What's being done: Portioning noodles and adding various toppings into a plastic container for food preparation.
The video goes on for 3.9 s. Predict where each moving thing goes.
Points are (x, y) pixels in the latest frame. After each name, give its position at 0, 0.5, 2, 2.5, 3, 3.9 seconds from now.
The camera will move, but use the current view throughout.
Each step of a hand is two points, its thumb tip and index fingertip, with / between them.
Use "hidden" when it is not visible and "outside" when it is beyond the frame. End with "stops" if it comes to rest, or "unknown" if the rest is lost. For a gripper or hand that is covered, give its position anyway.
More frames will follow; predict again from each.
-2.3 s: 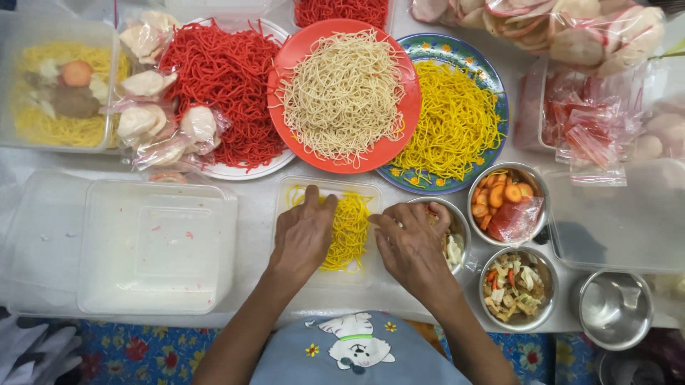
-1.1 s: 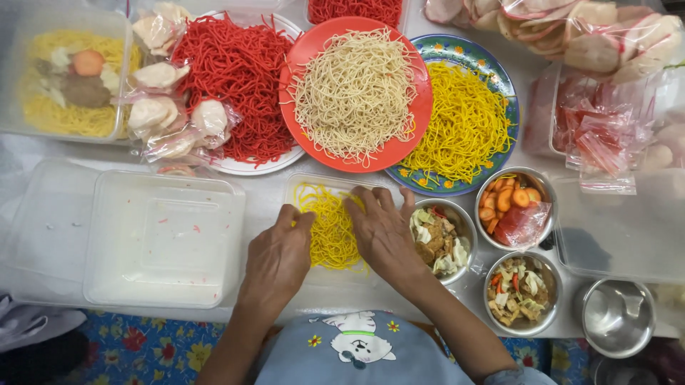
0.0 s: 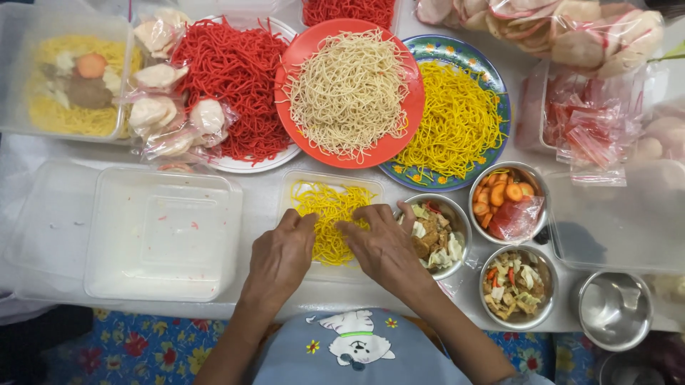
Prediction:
left hand: (309, 233)/(313, 221) (313, 241)/(315, 232) (303, 231)/(319, 215) (317, 217)/(332, 193) (319, 215)/(335, 193) (309, 221)/(327, 195)
right hand: (349, 242)/(342, 230) (346, 237)/(334, 227) (368, 217)/(354, 206) (380, 214)/(367, 207) (378, 215)/(363, 206) (365, 217)/(349, 207)

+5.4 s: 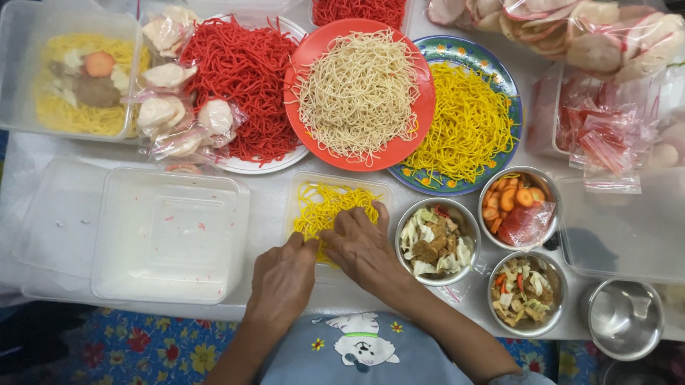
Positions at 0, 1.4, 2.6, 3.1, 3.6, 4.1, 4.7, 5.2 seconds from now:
small bunch of yellow noodles: hidden hidden hidden hidden (487, 115) (518, 100) (339, 210) (329, 205)
portion of yellow noodles: (326, 212) (336, 220) (359, 230) (344, 233) stops
left hand: (305, 256)/(312, 248) (303, 251)/(315, 242) (365, 219)/(366, 208) (469, 135)/(470, 121) (470, 115)/(472, 114) (517, 110)/(519, 105) (330, 218)/(339, 208) (314, 215)/(320, 209)
right hand: (326, 245)/(323, 238) (360, 246)/(356, 246) (475, 139)/(484, 108) (484, 139)/(499, 94) (490, 122)/(491, 106) (518, 116)/(529, 100) (352, 218)/(347, 198) (352, 210)/(342, 198)

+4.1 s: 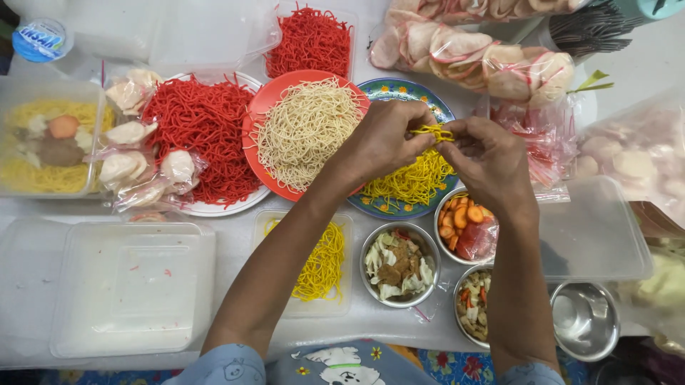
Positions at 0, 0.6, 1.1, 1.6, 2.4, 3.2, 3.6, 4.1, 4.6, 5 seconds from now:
small bunch of yellow noodles: (432, 133) (287, 243) (286, 238) (289, 233) (292, 232) hidden hidden hidden hidden hidden
portion of yellow noodles: (318, 263) (318, 263) (318, 263) (318, 263) (306, 260) stops
left hand: (431, 142)/(432, 137) (280, 251)/(287, 241) (273, 249)/(279, 243) (276, 237)/(280, 231) (270, 240)/(276, 232) (284, 246)/(281, 233) (271, 246)/(272, 240) (271, 274)/(289, 262) (281, 236)/(282, 233) (272, 254)/(288, 229)
right hand: (436, 146)/(443, 131) (301, 248)/(294, 231) (308, 241)/(297, 231) (308, 240)/(299, 230) (319, 234)/(308, 231) (318, 240)/(308, 231) (313, 239)/(307, 238) (325, 249)/(312, 236) (323, 247)/(318, 240) (319, 241)/(304, 231)

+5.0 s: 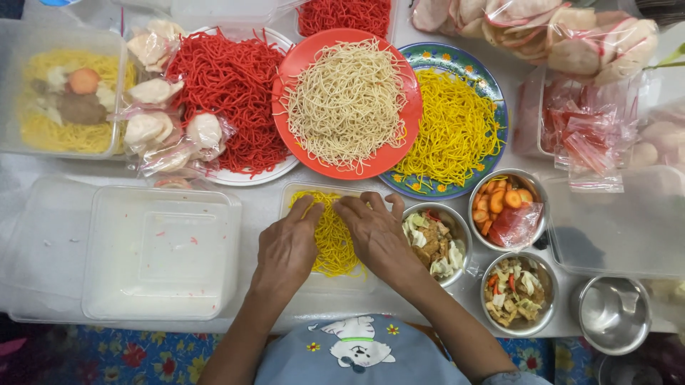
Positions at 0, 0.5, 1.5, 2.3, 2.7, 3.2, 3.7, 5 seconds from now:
portion of yellow noodles: (333, 235) (332, 232) (326, 221) (328, 232) stops
left hand: (304, 232)/(320, 208) (314, 234)/(319, 210) (345, 250)/(341, 247) (297, 247)/(304, 240) (290, 250)/(299, 239) (285, 253)/(296, 221) (280, 257)/(290, 230) (303, 270)/(321, 270)
right hand: (352, 221)/(337, 211) (354, 237)/(353, 229) (370, 236)/(360, 226) (366, 242)/(354, 235) (369, 240)/(352, 232) (367, 236)/(348, 224) (365, 241)/(347, 228) (367, 256)/(352, 253)

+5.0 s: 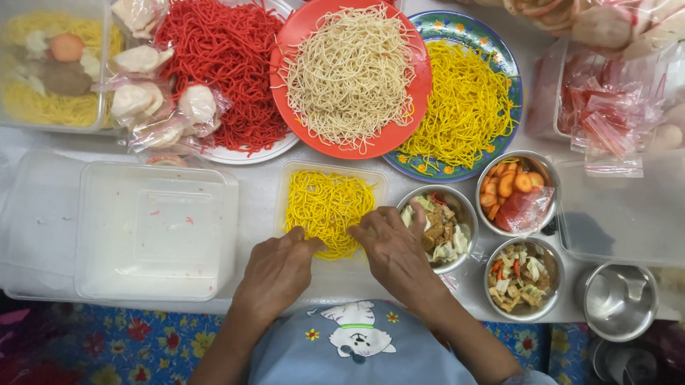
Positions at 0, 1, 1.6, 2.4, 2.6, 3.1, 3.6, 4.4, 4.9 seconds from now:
left hand: (303, 252)/(322, 253) (301, 230)/(315, 203) (297, 230)/(312, 195) (294, 226)/(309, 201) (287, 221)/(300, 201) (309, 248)/(323, 239) (300, 249)/(316, 241) (325, 236)/(326, 238) (327, 242)/(336, 242)
right hand: (369, 239)/(354, 235) (365, 222)/(344, 206) (367, 215)/(347, 196) (370, 214)/(352, 199) (375, 216)/(362, 201) (376, 230)/(363, 226) (384, 220)/(364, 211) (354, 236)/(349, 225) (344, 245)/(337, 233)

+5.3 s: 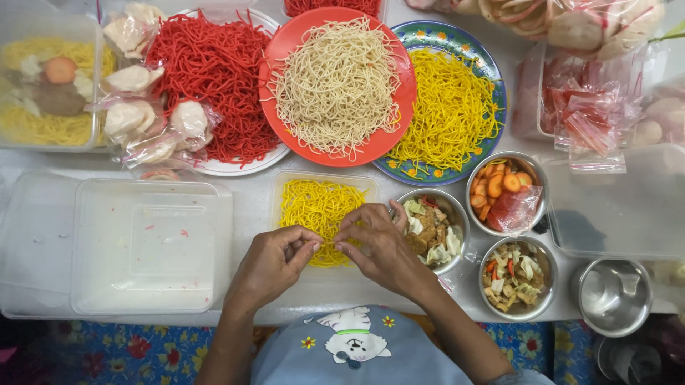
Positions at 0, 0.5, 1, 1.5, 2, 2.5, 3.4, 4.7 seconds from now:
left hand: (315, 245)/(322, 243) (314, 252)/(307, 239) (311, 247)/(305, 234) (311, 247)/(307, 235) (314, 248)/(311, 232) (299, 239)/(294, 241) (293, 230)/(300, 210) (292, 218)/(303, 190)
right hand: (339, 247)/(334, 242) (347, 238)/(344, 235) (437, 213)/(436, 205) (469, 219)/(453, 200) (474, 225)/(466, 196) (383, 233)/(377, 216) (369, 219)/(351, 205) (367, 213)/(346, 195)

